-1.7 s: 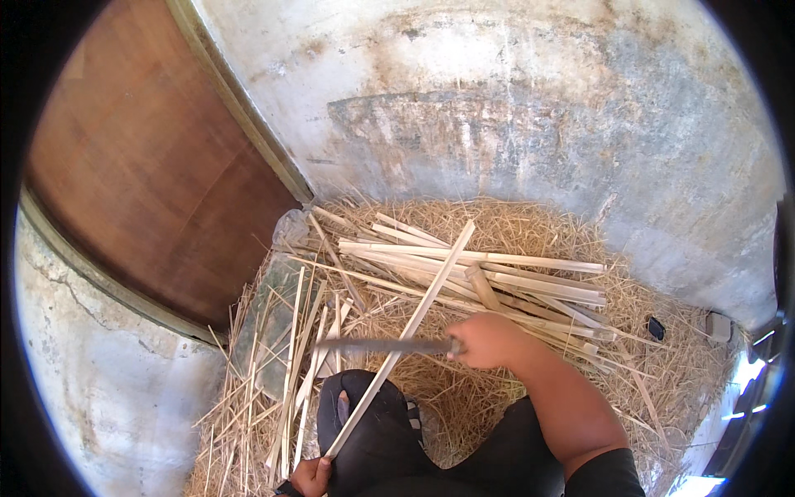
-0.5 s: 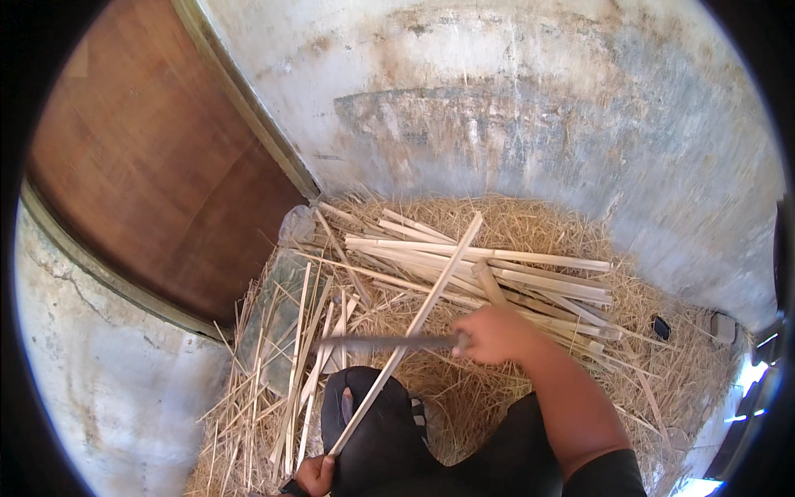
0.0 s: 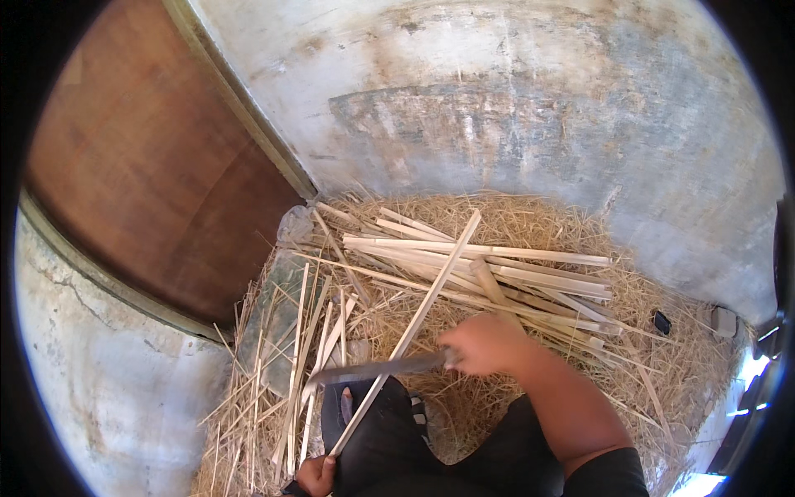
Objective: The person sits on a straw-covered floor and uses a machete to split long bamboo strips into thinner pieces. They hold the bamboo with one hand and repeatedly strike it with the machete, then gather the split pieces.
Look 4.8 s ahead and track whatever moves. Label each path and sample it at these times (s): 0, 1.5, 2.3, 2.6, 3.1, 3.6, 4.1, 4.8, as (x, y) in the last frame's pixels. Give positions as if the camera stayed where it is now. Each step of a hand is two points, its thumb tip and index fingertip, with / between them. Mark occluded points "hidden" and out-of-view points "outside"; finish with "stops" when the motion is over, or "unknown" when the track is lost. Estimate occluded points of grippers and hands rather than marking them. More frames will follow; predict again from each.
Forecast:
long steel machete: (384, 368) (399, 337) (385, 358) (438, 256) (437, 265) (429, 274) (421, 281) (383, 368)
left hand: (331, 457)/(333, 472) (332, 458)/(333, 470) (331, 456)/(334, 473) (329, 455)/(334, 470) (331, 453)/(332, 473) (330, 454)/(332, 471) (331, 454)/(339, 457) (330, 458)/(334, 460)
right hand: (458, 358)/(458, 347) (465, 340)/(465, 328) (456, 355)/(458, 340) (479, 309)/(491, 296) (487, 312)/(488, 305) (482, 318)/(479, 311) (478, 322)/(477, 313) (460, 352)/(458, 339)

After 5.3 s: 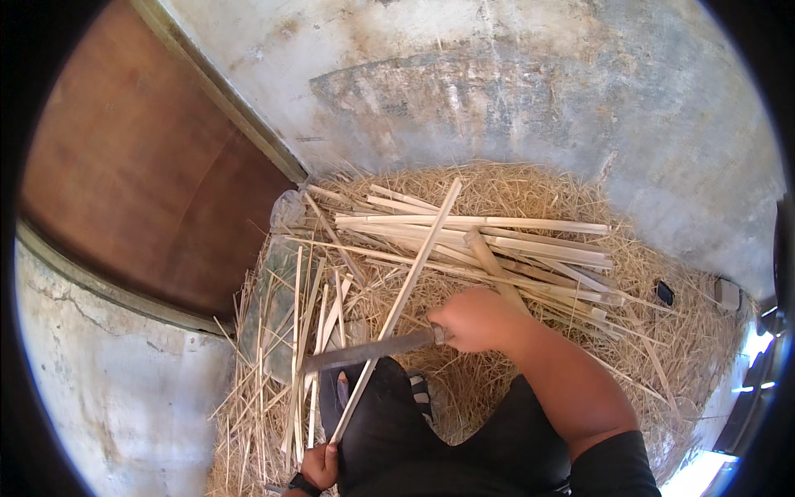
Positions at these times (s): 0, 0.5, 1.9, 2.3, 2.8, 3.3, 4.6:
long steel machete: (376, 349) (379, 336) (428, 236) (441, 219) (434, 223) (421, 236) (418, 261)
right hand: (450, 339)/(450, 323) (462, 318)/(458, 304) (479, 288)/(487, 272) (482, 282)/(488, 269) (479, 285)/(483, 268) (475, 286)/(477, 275) (482, 292)/(484, 278)

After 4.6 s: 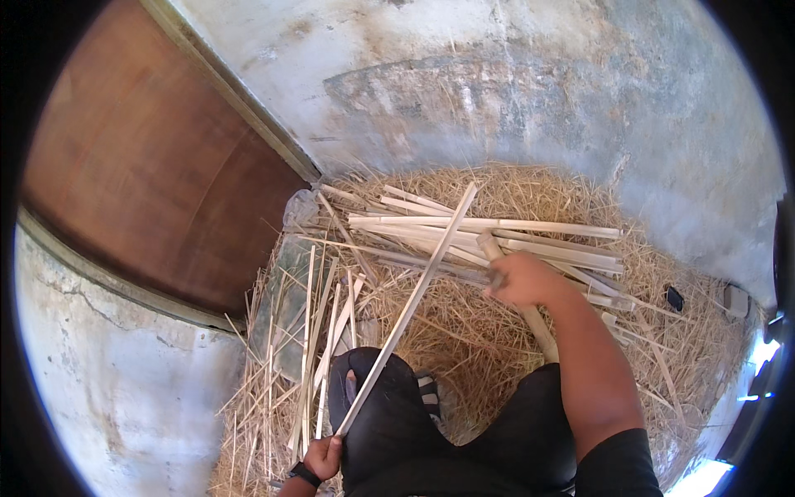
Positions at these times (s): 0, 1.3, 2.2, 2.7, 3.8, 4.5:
long steel machete: (425, 265) (399, 311) (442, 226) (446, 222) (402, 334) (467, 197)
right hand: (487, 296)/(490, 282) (469, 318)/(468, 303) (484, 281)/(491, 270) (486, 278)/(490, 266) (476, 317)/(472, 303) (491, 262)/(499, 249)

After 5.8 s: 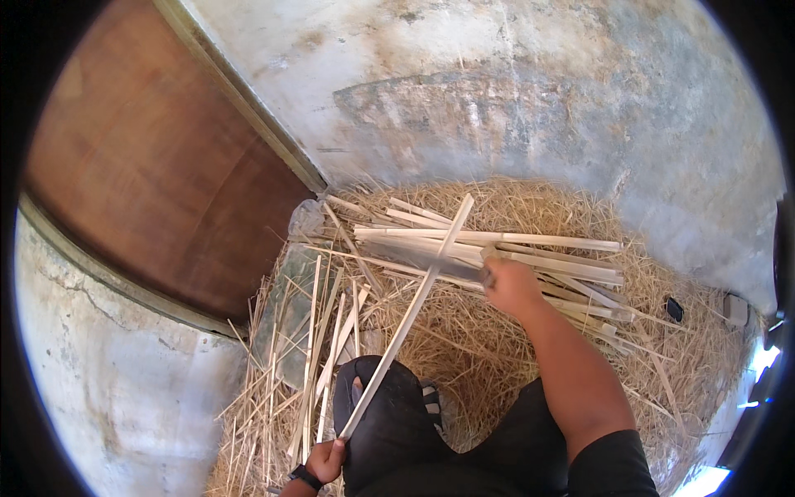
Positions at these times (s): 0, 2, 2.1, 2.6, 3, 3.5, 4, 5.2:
long steel machete: (429, 262) (453, 242) (425, 274) (431, 252) (474, 218) (483, 218) (450, 233) (409, 342)
right hand: (485, 284)/(484, 273) (500, 285)/(496, 273) (484, 302)/(480, 292) (487, 297)/(484, 284) (501, 274)/(501, 258) (496, 277)/(501, 265) (496, 288)/(494, 277) (476, 346)/(473, 324)

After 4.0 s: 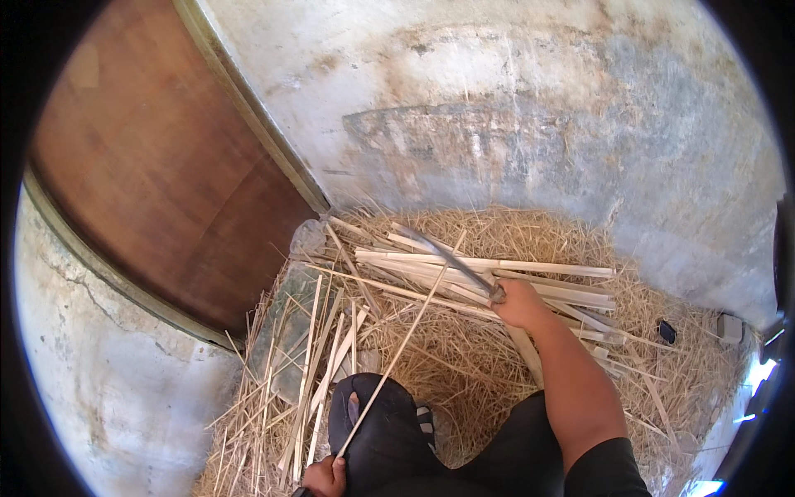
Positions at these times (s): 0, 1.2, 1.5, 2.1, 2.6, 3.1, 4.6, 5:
long steel machete: (450, 258) (407, 361) (455, 269) (436, 283) (445, 274) (437, 275) (439, 281) (462, 262)
right hand: (492, 311)/(490, 301) (472, 366)/(470, 346) (487, 320)/(492, 308) (481, 329)/(483, 316) (485, 322)/(492, 312) (480, 323)/(484, 312) (481, 327)/(487, 312) (489, 317)/(496, 303)

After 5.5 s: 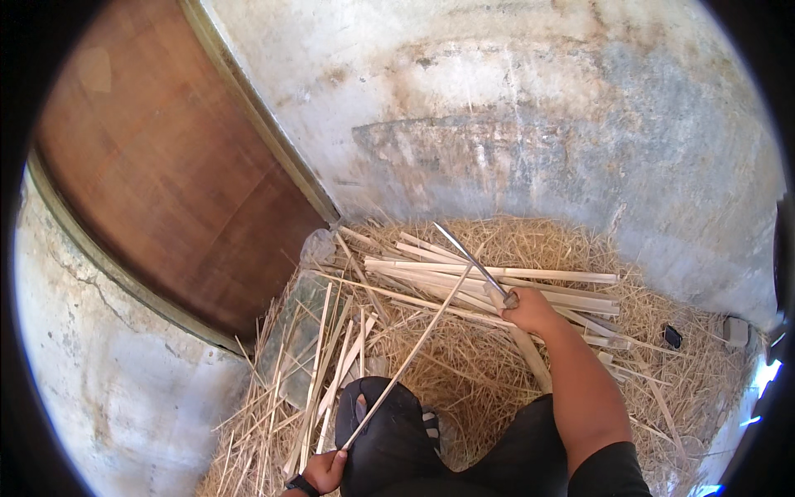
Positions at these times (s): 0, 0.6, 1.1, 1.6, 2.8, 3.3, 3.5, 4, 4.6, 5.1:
long steel machete: (477, 265) (452, 277) (451, 284) (456, 273) (422, 342) (432, 333) (483, 259) (474, 269) (477, 265) (468, 273)
right hand: (496, 320)/(504, 308) (488, 328)/(494, 313) (487, 331)/(493, 317) (490, 326)/(497, 313) (481, 348)/(483, 329) (488, 344)/(490, 328) (500, 318)/(507, 306) (499, 321)/(506, 307) (499, 321)/(506, 307) (496, 327)/(502, 312)

